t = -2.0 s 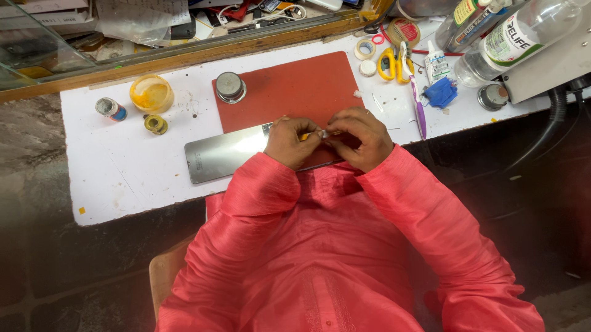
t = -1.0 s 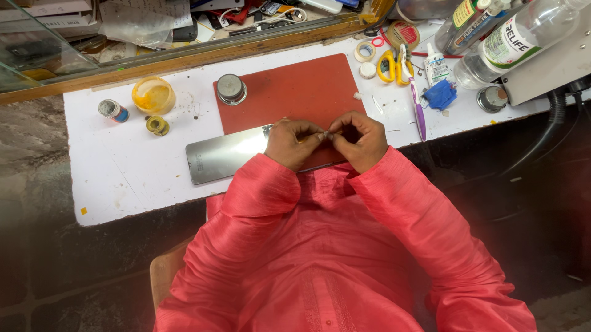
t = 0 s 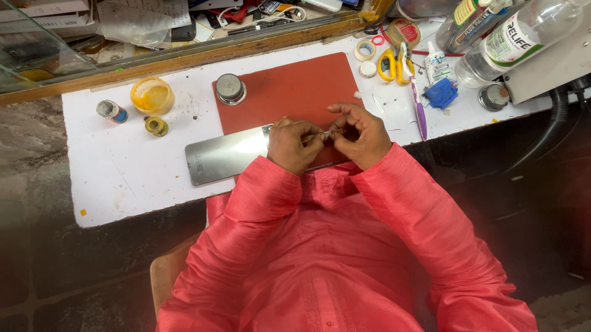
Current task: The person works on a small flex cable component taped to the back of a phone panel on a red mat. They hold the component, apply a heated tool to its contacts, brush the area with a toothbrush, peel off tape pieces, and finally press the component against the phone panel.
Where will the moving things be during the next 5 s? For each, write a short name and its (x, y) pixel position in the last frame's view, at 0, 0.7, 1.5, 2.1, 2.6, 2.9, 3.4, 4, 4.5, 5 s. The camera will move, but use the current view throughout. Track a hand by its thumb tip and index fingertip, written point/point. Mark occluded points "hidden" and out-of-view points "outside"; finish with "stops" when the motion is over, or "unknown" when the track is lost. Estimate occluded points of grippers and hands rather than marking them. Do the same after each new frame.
left hand: (327, 132)/(322, 133) (325, 134)/(320, 136) (316, 133)/(315, 129) (320, 132)/(315, 133) (315, 137)/(312, 132) (316, 140)/(314, 135) (321, 139)/(318, 135) (319, 132)/(317, 132) stops
right hand: (332, 135)/(327, 108) (326, 130)/(330, 114) (327, 137)/(329, 136) (327, 137)/(328, 132) (337, 125)/(327, 120) (331, 145)/(332, 129) (329, 136)/(328, 131) (335, 121)/(328, 114) (335, 120)/(328, 121) (335, 131)/(329, 124)

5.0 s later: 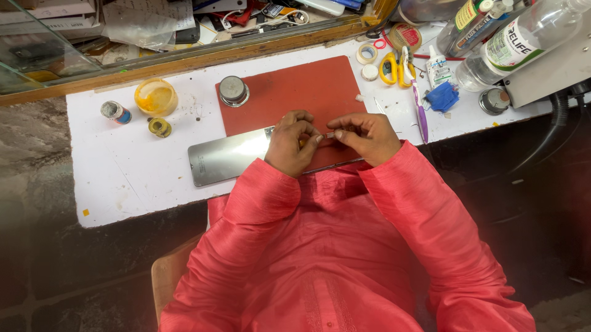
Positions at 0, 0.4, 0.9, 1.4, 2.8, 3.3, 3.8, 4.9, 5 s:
silver phone display panel: (234, 157) (234, 157) (234, 157) (234, 157) (269, 114) (303, 119) (296, 115) stops
orange flex cable: (327, 136) (324, 138) (325, 137) (322, 135) (271, 126) (294, 125) (289, 112) (298, 118) (298, 118)
left hand: (322, 135)/(319, 132) (323, 138)/(319, 136) (321, 135)/(318, 134) (305, 122)/(309, 106) (248, 84)/(248, 53) (310, 61)/(309, 43) (263, 134)/(278, 117) (286, 121)/(273, 104) (296, 115)/(283, 101)
right hand: (336, 134)/(330, 126) (329, 138)/(328, 139) (342, 132)/(339, 131) (347, 120)/(341, 125) (298, 166)/(292, 147) (309, 184)/(304, 166) (306, 136)/(289, 117) (327, 152)/(331, 139) (311, 155)/(320, 141)

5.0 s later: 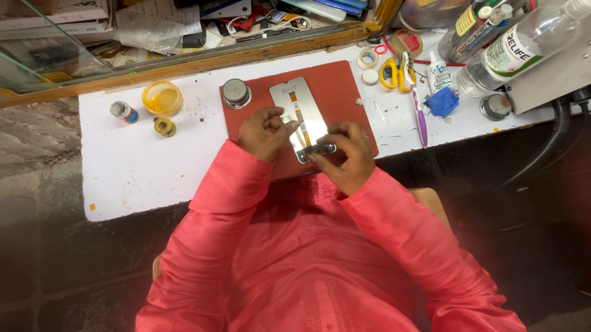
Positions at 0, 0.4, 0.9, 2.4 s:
left hand: (300, 118)/(287, 104) (302, 91)/(303, 93) (304, 95)/(303, 100) (302, 85)/(291, 69)
right hand: (314, 158)/(323, 144) (303, 140)/(310, 139) (305, 140)/(307, 139) (338, 142)/(336, 128)

